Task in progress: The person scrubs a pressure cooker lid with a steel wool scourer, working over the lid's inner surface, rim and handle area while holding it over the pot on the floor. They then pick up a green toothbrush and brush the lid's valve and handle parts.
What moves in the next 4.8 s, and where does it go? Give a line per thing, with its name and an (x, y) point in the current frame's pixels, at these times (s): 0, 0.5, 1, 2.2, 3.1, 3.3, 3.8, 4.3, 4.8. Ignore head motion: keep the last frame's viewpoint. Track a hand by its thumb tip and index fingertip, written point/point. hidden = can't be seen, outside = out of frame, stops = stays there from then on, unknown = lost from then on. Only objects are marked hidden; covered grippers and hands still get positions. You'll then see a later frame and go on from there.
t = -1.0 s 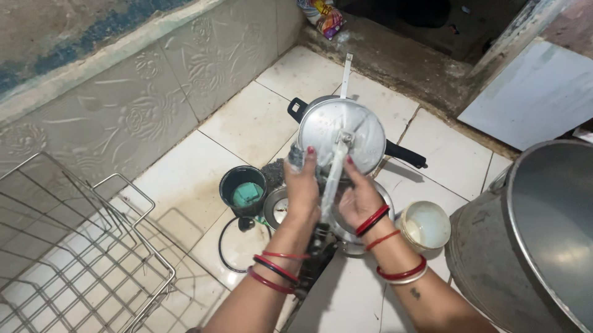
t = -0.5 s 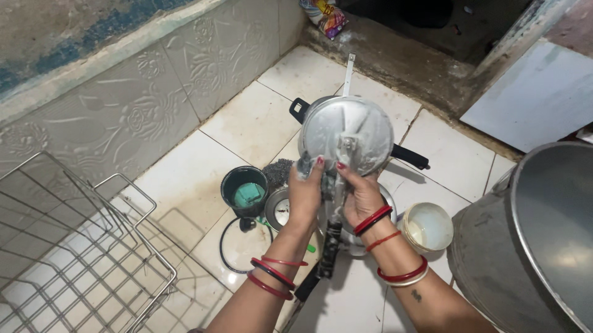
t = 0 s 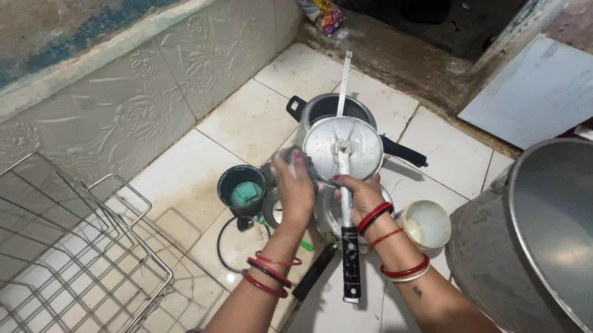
pressure cooker lid with black handle: (343, 155) (338, 154) (338, 151) (341, 152) (332, 158) (335, 160) (325, 174) (310, 189) (310, 183)
dark soapy steel wool scourer: (298, 161) (317, 163) (295, 166) (316, 176) (298, 150) (317, 158) (273, 187) hidden hidden
left hand: (300, 151)/(291, 150) (328, 163)/(323, 156) (292, 145)/(290, 144) (310, 146)/(315, 145) (306, 146)/(308, 135) (318, 159)/(322, 150) (278, 179)/(278, 177) (276, 228)/(273, 222) (286, 203)/(286, 210)
right hand: (335, 179)/(356, 167) (332, 184)/(355, 164) (333, 186)/(364, 152) (333, 184)/(361, 152) (334, 193)/(342, 165) (331, 194)/(340, 168) (328, 199)/(337, 172) (311, 201)/(316, 192) (319, 189)/(313, 192)

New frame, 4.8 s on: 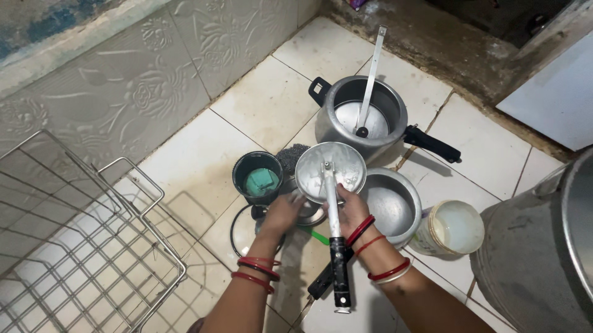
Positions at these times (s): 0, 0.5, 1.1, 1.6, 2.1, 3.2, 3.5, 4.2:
pressure cooker lid with black handle: (331, 177) (308, 159) (301, 157) (303, 148) (251, 146) (224, 159) (220, 158) (217, 159)
green toothbrush: (319, 237) (319, 237) (319, 237) (319, 237) hidden (295, 212) (308, 196) (264, 178)
left hand: (302, 197)/(301, 203) (287, 171)/(292, 171) (293, 161)/(289, 157) (270, 162)/(278, 172) (266, 166)/(272, 166) (237, 175)/(245, 180) (234, 174)/(242, 178) (231, 174)/(239, 177)
right hand: (340, 185)/(332, 187) (320, 176)/(311, 178) (315, 195)/(322, 179) (318, 191)/(316, 182) (295, 210)/(289, 215) (310, 214)/(317, 214) (325, 187)/(332, 185) (283, 184)/(277, 180)

